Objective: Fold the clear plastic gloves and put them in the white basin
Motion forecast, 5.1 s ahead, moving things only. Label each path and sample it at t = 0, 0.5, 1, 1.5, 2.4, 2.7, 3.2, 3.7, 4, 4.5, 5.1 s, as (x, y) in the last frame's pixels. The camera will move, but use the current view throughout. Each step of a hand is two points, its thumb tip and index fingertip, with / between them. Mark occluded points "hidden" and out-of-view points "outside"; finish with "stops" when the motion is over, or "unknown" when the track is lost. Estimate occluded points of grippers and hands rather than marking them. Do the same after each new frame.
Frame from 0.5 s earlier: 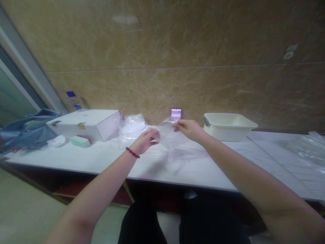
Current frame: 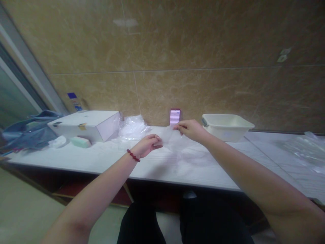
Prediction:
clear plastic glove: (174, 144) (176, 143) (176, 145) (177, 147) (169, 149) (165, 148) (163, 145) (165, 146) (164, 148) (171, 120) (175, 146)
left hand: (161, 140)/(159, 140) (163, 147)/(162, 144) (164, 142)/(164, 142) (163, 145)/(166, 135) (167, 133)/(164, 133) (165, 134)/(162, 135) (157, 133)/(153, 134) (164, 132)/(165, 130) (162, 130)/(162, 130) (164, 116)/(164, 115) (164, 156)/(167, 155)
right hand: (175, 127)/(175, 131) (177, 124)/(176, 129) (177, 123)/(177, 128) (177, 125)/(177, 129) (175, 143)/(173, 140) (182, 140)/(179, 140) (197, 139)/(195, 140) (180, 127)/(175, 131) (178, 125)/(177, 125) (181, 115)/(181, 116) (188, 156)/(186, 157)

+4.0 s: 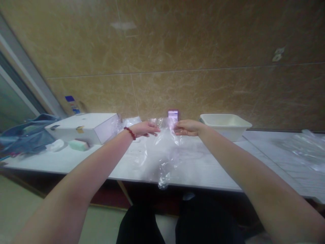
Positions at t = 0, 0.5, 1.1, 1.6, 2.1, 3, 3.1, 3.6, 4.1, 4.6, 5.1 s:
clear plastic glove: (161, 149) (169, 121) (173, 147) (174, 148) (169, 147) (175, 147) (175, 146) (177, 146) (177, 149) stops
left hand: (159, 131)/(159, 131) (161, 117)/(161, 116) (162, 157)/(165, 157) (171, 155)/(171, 153) (178, 161)/(174, 148) (188, 159)/(184, 149) (185, 152)/(182, 146) (182, 143)/(182, 143) (176, 149)/(178, 148) (174, 150)/(177, 149) (173, 150)/(175, 149)
right hand: (175, 126)/(173, 126) (178, 116)/(178, 117) (186, 157)/(184, 158) (184, 148)/(181, 147) (175, 147)/(175, 140) (193, 143)/(193, 145) (192, 143)/(192, 143) (184, 147)/(183, 143) (186, 150)/(184, 149) (185, 154)/(183, 149) (185, 156)/(182, 149)

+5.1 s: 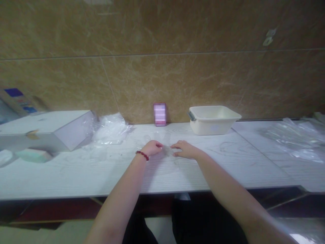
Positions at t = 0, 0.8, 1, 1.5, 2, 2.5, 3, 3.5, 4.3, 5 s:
clear plastic glove: (164, 149) (161, 149) (161, 149) (161, 149) (154, 150) (146, 149) (144, 150) (148, 150) (154, 150) (153, 151)
left hand: (160, 150)/(163, 148) (168, 157)/(171, 149) (162, 161)/(165, 153) (136, 138)/(135, 137) (138, 139)/(138, 140) (131, 135)/(133, 135) (133, 137)/(131, 138) (143, 149)/(140, 147) (144, 147)/(145, 144) (146, 148)/(147, 143)
right hand: (174, 155)/(170, 147) (175, 157)/(170, 147) (175, 158)/(170, 147) (176, 158)/(171, 146) (171, 141)/(169, 140) (141, 140)/(139, 138) (138, 140)/(138, 141) (145, 139)/(144, 136) (158, 143)/(154, 144) (158, 143)/(155, 144)

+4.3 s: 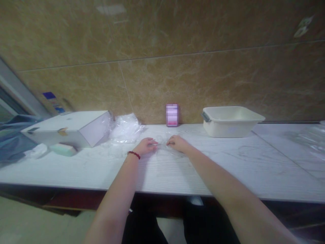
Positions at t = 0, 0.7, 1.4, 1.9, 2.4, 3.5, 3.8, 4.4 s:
clear plastic glove: (168, 150) (166, 152) (166, 152) (166, 150) (164, 151) (165, 158) (170, 159) (173, 153)
left hand: (157, 147)/(158, 144) (159, 148)/(159, 143) (159, 152)/(159, 146) (158, 153)/(159, 146) (160, 150)/(160, 146) (155, 162)/(157, 153) (165, 179)/(166, 160) (163, 156)/(165, 155)
right hand: (170, 144)/(167, 145) (171, 144)/(168, 145) (172, 143)/(169, 144) (177, 142)/(173, 144) (168, 145)/(167, 143) (182, 173)/(182, 175) (182, 168)/(180, 168) (186, 161)/(183, 154)

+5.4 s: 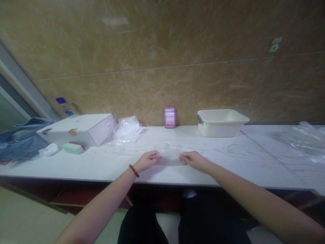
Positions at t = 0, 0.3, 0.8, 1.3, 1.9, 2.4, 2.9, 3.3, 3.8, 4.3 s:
clear plastic glove: (170, 154) (170, 152) (170, 149) (169, 149) (170, 148) (170, 147) (170, 146) (170, 147) (169, 147) (171, 145)
left hand: (160, 158)/(161, 160) (161, 150)/(160, 151) (161, 149)/(159, 145) (160, 143)/(160, 145) (163, 144)/(162, 138) (161, 143)/(157, 136) (161, 140)/(160, 135) (175, 154)/(173, 146) (160, 144)/(155, 139) (164, 140)/(164, 137)
right hand: (182, 159)/(182, 163) (180, 151)/(181, 152) (179, 144)/(181, 146) (181, 141)/(182, 141) (179, 145)/(181, 140) (183, 143)/(181, 140) stops

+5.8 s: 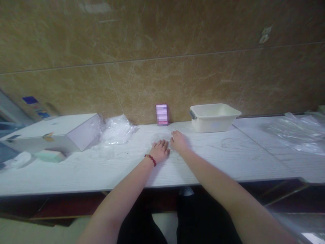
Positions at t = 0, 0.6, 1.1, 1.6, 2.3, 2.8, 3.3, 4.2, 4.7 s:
left hand: (168, 150)/(168, 142) (158, 148)/(156, 143) (167, 150)/(164, 142) (168, 152)/(165, 142) (156, 140)/(159, 140) (157, 144)/(160, 140) (158, 147)/(160, 141) (155, 140)/(161, 141) (156, 138)/(158, 139)
right hand: (171, 138)/(170, 135) (168, 147)/(169, 138) (170, 150)/(171, 139) (172, 149)/(173, 150) (167, 145)/(166, 144) (170, 142)/(168, 142) (173, 141)/(169, 140) (173, 142)/(173, 142) (172, 141)/(172, 137)

